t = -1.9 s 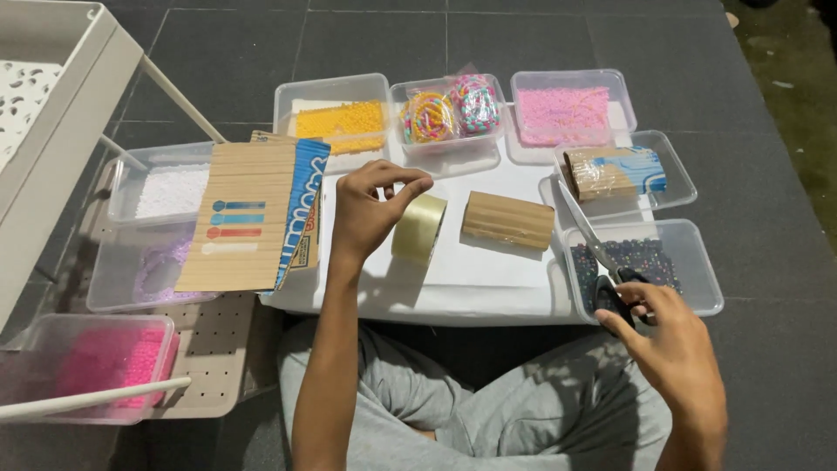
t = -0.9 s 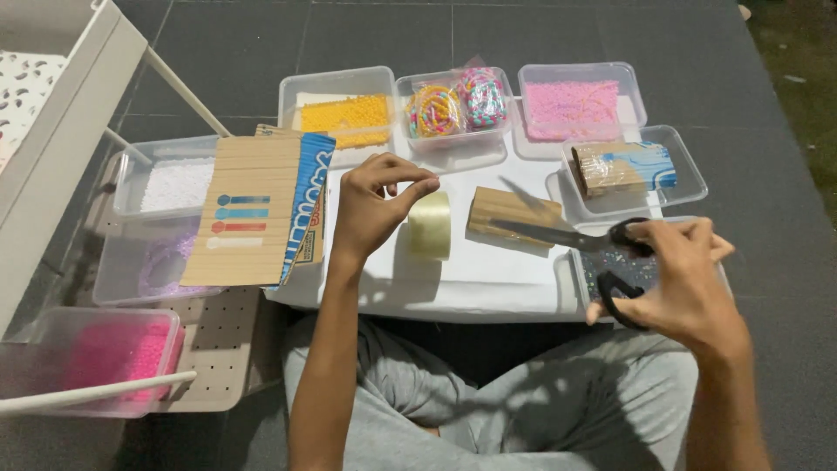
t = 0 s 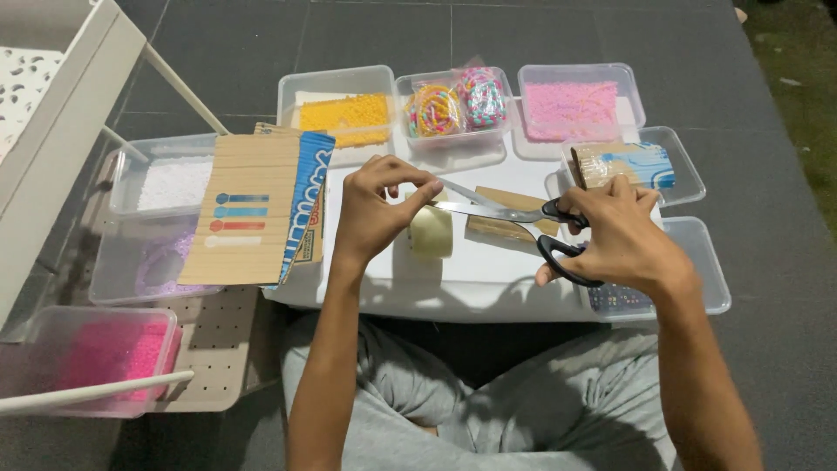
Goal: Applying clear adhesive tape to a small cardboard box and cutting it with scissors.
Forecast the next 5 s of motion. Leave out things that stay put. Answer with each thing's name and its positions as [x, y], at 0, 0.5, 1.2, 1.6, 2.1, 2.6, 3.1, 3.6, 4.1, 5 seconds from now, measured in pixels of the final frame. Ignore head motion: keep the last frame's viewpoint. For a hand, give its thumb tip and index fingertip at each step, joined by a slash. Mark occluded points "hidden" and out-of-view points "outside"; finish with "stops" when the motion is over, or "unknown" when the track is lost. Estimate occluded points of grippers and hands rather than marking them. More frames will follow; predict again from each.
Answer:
black-handled scissors: [526, 218] [527, 218] [624, 258] [633, 256] stops
roll of clear tape: [430, 228] [422, 226] [408, 222] [385, 200] [384, 207] stops
strip of clear tape: hidden hidden hidden hidden [474, 240] [486, 240] [485, 235] [495, 223] [494, 223] [486, 211]
left hand: [435, 186]/[435, 183] [438, 178]/[431, 173] [342, 245]/[357, 182] [444, 228]/[403, 150] [466, 245]/[459, 271] [492, 251]/[481, 236] [493, 242]/[480, 220] [485, 216]/[468, 178] [487, 219]/[486, 187] [473, 218]/[473, 184]
right hand: [531, 271]/[565, 221] [545, 251]/[562, 220] [625, 304]/[656, 279] [636, 306]/[667, 285] [604, 286]/[607, 259] [506, 226]/[490, 225] [497, 244]/[500, 238] [506, 228]/[511, 220] [503, 231]/[507, 219] [491, 226]/[513, 201]

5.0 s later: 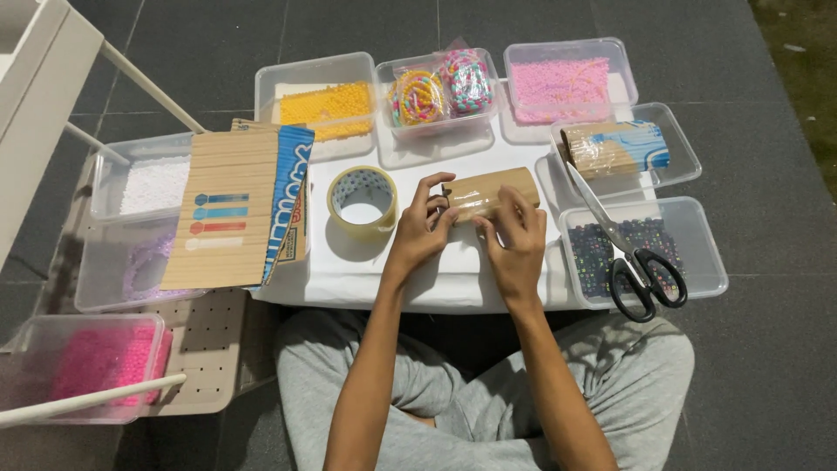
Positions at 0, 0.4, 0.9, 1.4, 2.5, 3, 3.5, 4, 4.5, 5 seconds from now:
roll of clear tape: [362, 203] [362, 203] [362, 203] [362, 203] [422, 206] [423, 214] [426, 222] [426, 220] [429, 213] [431, 213]
left hand: [455, 210]/[453, 175] [449, 210]/[448, 175] [453, 215]/[453, 182] [448, 223]/[454, 207] [431, 237]/[418, 228] [424, 225]/[423, 221] [427, 213]/[410, 218] [426, 222]/[427, 203] [435, 208]/[432, 185] [429, 201]/[409, 175]
right hand: [473, 218]/[493, 191] [468, 226]/[459, 209] [468, 223]/[458, 207] [469, 231]/[460, 205] [431, 246]/[437, 223] [439, 251]/[436, 242] [442, 258]/[447, 257] [444, 255]/[449, 252] [446, 247]/[451, 249] [447, 242]/[454, 244]

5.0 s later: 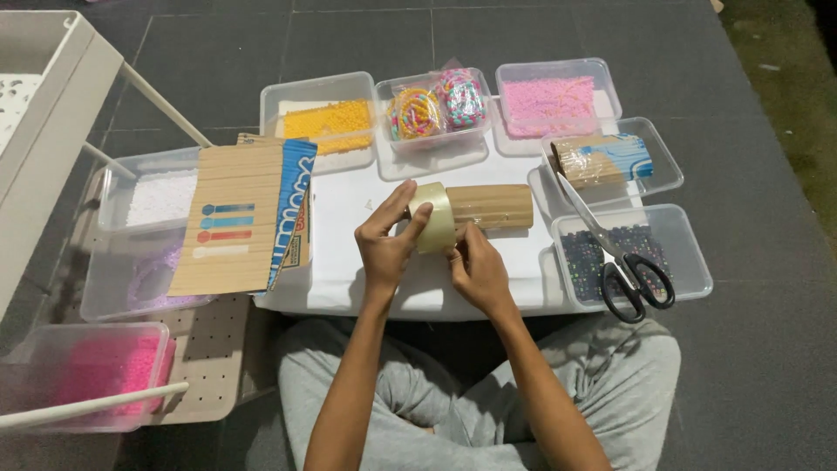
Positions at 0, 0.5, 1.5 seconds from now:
left hand: [431, 206]/[412, 182] [433, 198]/[423, 190] [427, 197]/[431, 186]
right hand: [447, 247]/[454, 249] [448, 246]/[456, 248] [436, 264]/[440, 258]

